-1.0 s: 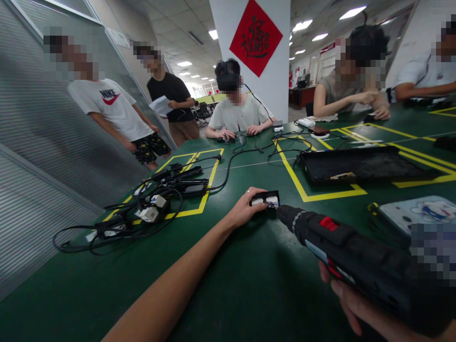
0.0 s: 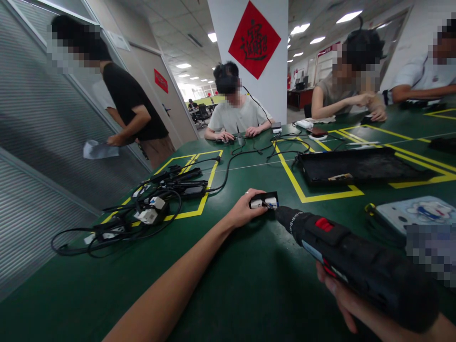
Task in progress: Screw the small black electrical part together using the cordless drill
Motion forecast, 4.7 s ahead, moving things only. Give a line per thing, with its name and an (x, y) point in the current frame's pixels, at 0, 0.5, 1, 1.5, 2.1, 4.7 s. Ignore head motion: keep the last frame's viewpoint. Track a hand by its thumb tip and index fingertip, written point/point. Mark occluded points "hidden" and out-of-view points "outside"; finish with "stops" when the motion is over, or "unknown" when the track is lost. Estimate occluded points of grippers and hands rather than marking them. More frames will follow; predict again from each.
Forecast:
right hand: (322, 285)/(320, 287) (323, 280)/(326, 292) (324, 280)/(321, 285) (322, 286)/(331, 303) (322, 285)/(329, 298) unknown

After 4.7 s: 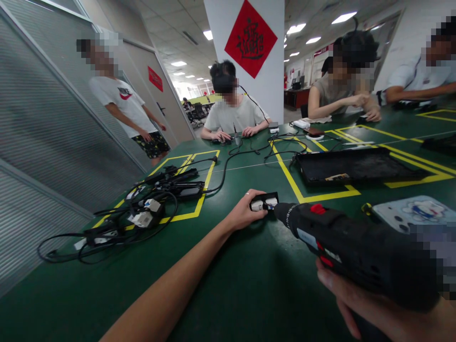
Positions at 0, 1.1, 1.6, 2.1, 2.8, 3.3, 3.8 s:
black and red cordless drill: hidden hidden hidden (358, 257) (355, 265) stops

